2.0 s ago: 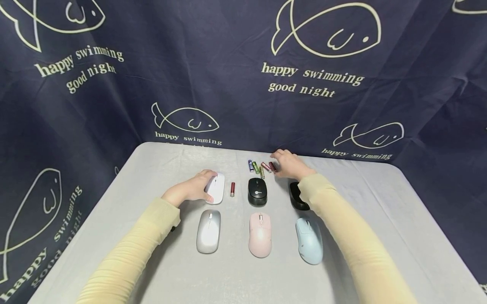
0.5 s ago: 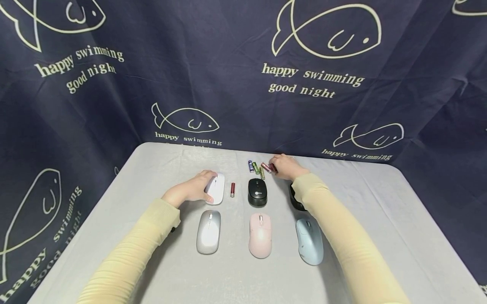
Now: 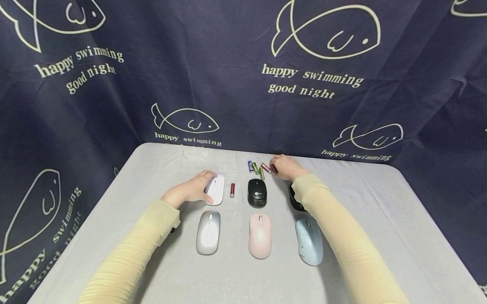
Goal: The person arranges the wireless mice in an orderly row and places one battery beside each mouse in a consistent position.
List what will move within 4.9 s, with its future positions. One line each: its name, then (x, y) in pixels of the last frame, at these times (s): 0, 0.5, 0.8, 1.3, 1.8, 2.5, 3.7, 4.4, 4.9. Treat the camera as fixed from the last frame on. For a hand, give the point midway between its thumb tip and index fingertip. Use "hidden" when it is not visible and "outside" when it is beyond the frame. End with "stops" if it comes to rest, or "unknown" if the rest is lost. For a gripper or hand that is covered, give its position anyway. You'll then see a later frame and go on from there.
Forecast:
red battery: (273, 169) (274, 168) (275, 167) (276, 165) (272, 164) (268, 166) (250, 188) (238, 206) (232, 221)
right hand: (279, 171) (281, 169) (282, 171) (282, 169) (278, 166) (272, 167) (254, 189) (243, 208) (236, 223)

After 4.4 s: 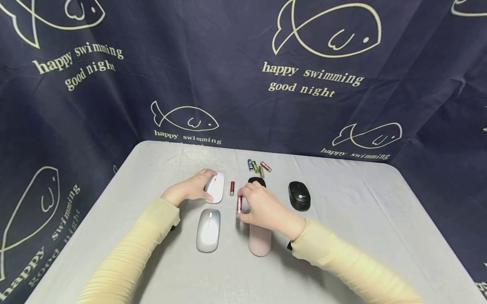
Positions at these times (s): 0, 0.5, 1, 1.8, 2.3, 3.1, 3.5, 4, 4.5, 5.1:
red battery: (239, 204) (232, 220) (229, 229) stops
right hand: (243, 206) (236, 221) (233, 229) (233, 230) (234, 226) (246, 206) (252, 196) (260, 183) (267, 171) (269, 163)

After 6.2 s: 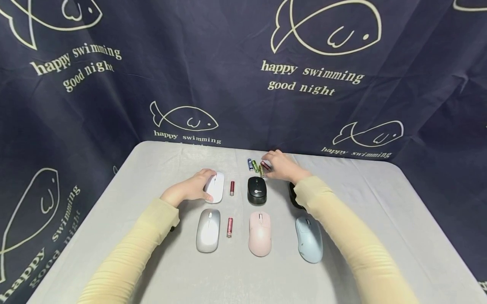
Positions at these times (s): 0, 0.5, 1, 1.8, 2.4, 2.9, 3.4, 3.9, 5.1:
gold battery: (261, 171) (261, 171) (261, 171) (262, 170) (262, 170) (266, 170) (274, 164) (281, 165) (282, 180)
right hand: (269, 167) (266, 171) (266, 171) (265, 172) (265, 172) (270, 170) (277, 165) (284, 166) (286, 181)

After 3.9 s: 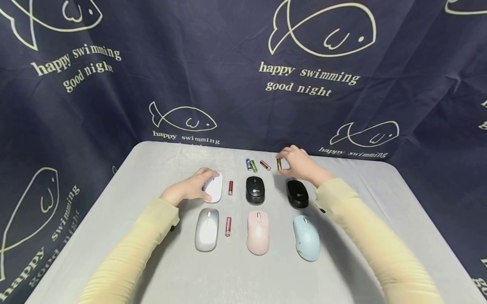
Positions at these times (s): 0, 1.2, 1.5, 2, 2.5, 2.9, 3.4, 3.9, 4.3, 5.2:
gold battery: (279, 165) (280, 179) (278, 183) (276, 189) stops
right hand: (282, 166) (284, 180) (282, 185) (279, 190) (277, 192) (278, 193) (278, 193) (277, 192) (278, 189) (276, 176)

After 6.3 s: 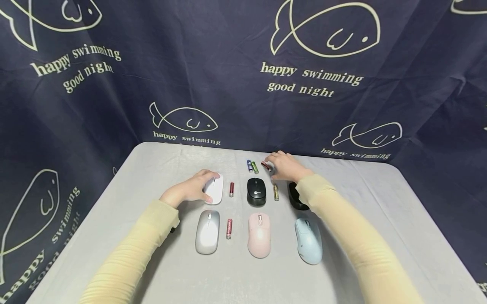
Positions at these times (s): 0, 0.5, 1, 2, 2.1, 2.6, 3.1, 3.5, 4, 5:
dark red battery: (266, 166) (266, 166) (267, 166) (266, 166) (266, 166) (267, 166) (273, 163) (274, 162) (276, 162) (282, 165)
right hand: (273, 170) (272, 168) (272, 167) (270, 167) (270, 168) (272, 169) (277, 167) (279, 167) (280, 165) (286, 167)

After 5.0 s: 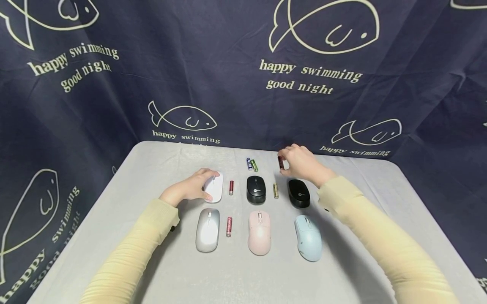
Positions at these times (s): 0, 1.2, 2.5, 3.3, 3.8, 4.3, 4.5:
dark red battery: (281, 163) (285, 178) (288, 208) (284, 223) (283, 228) stops
right hand: (285, 165) (290, 179) (292, 209) (289, 224) (287, 229) (285, 231) (284, 232)

